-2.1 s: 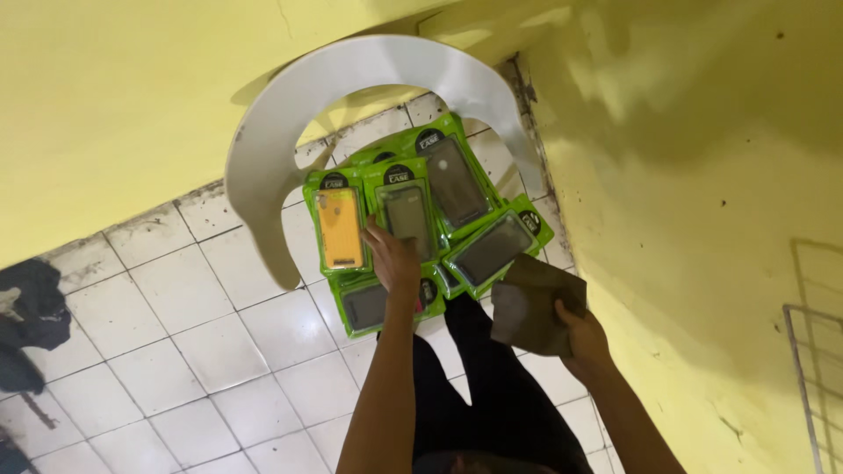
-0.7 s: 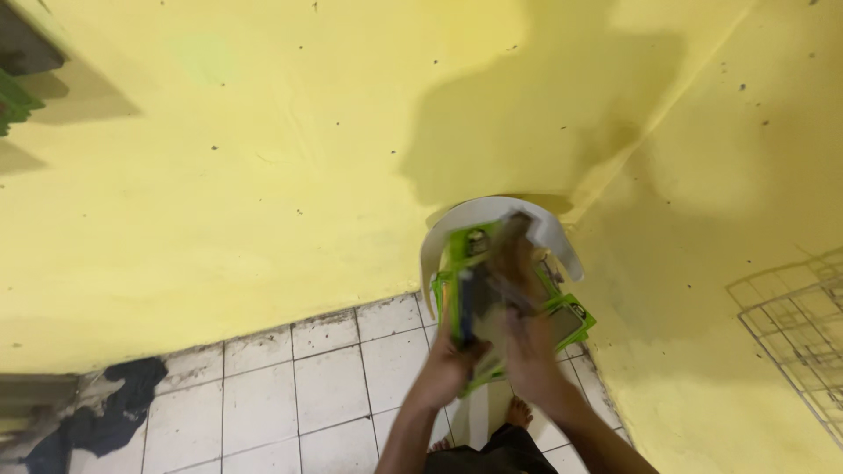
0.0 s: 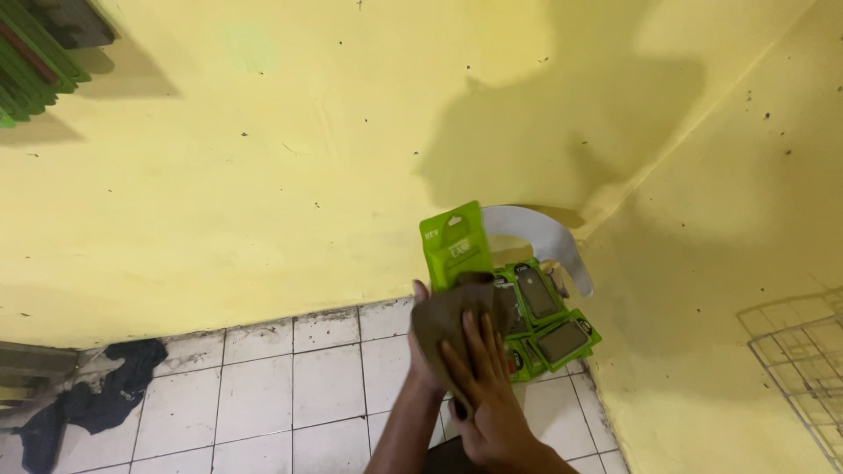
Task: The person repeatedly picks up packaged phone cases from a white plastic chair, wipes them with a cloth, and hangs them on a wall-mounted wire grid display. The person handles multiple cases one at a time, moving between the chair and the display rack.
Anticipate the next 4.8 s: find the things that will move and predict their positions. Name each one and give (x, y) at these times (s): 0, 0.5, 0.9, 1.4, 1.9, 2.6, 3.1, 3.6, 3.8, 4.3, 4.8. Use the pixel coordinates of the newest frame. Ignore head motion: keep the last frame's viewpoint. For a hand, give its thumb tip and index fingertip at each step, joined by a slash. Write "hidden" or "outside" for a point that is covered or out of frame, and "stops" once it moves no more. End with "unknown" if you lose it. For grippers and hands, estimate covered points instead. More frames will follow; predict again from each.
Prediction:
dark brown wiping cloth: (452, 323) (498, 307) (529, 255) (508, 371) (540, 309) (513, 293) (514, 307) stops
green-packaged smoky phone case with blue trim: (461, 276) (508, 304) (503, 346) (496, 289) (473, 304) (488, 311) (404, 340) (203, 377) (132, 373) outside outside
left hand: (419, 288)/(470, 273) (461, 306)/(499, 293) (483, 315)/(518, 299) (492, 295)/(460, 271) (474, 310)/(465, 304) (490, 318)/(478, 311) (404, 357)/(388, 339) (199, 419)/(162, 396) (133, 407)/(84, 390) outside unknown
right hand: (450, 396)/(445, 342) (469, 368)/(466, 315) (509, 317)/(511, 266) (499, 353)/(494, 351) (542, 307)/(539, 309) (523, 306)/(527, 302) (416, 313)/(405, 314) (210, 323)/(211, 331) (130, 322)/(128, 306) outside outside

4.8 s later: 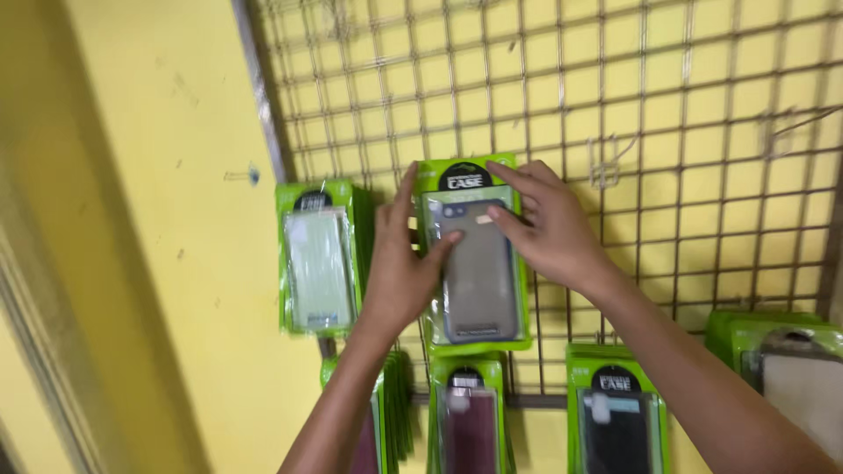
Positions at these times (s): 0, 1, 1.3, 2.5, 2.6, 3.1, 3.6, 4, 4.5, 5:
green-packaged smoky phone case with blue trim: (473, 254) (521, 228) (516, 224) hidden hidden hidden hidden hidden hidden hidden
left hand: (457, 238)/(410, 166) (503, 209)/(478, 169) (501, 207)/(474, 163) outside unknown
right hand: (490, 212)/(486, 166) (529, 190)/(527, 157) (525, 193)/(528, 154) unknown

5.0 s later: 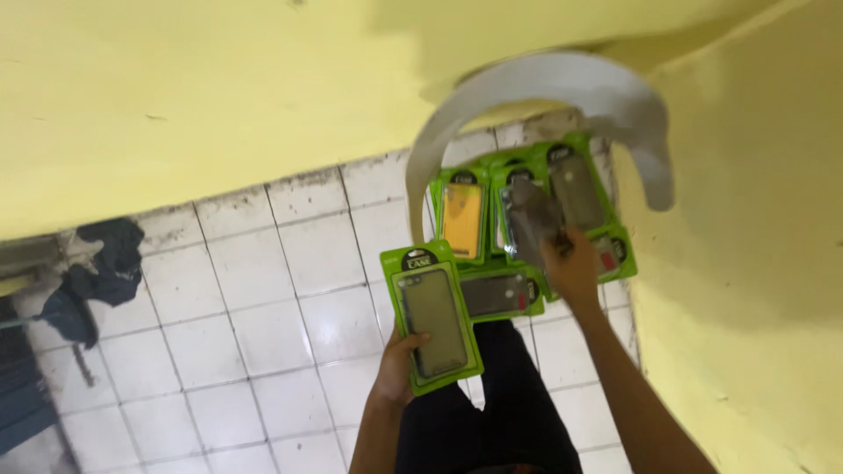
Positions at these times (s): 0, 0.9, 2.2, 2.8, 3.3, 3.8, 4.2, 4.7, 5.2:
dark brown wiping cloth: (533, 221) (394, 421) outside (541, 443) outside (531, 405) (560, 250) (508, 234) (459, 330)
green-packaged smoky phone case with dark trim: (431, 317) (416, 305) (405, 403) (444, 467) (437, 454) (442, 269) (490, 303) (478, 344) (343, 451)
left hand: (423, 335)/(423, 306) (289, 353)/(412, 305) (313, 419)/(401, 364) outside/(425, 392) (344, 397)/(437, 356) (385, 243)/(431, 217) (444, 281)/(475, 272) (433, 324)/(464, 322) (288, 470)/(302, 435)
right hand: (542, 240)/(553, 235) outside/(322, 406) outside outside/(642, 386) outside/(303, 418) (527, 419)/(509, 379) (553, 248)/(555, 240) (526, 250)/(531, 227) (327, 416)/(331, 411)

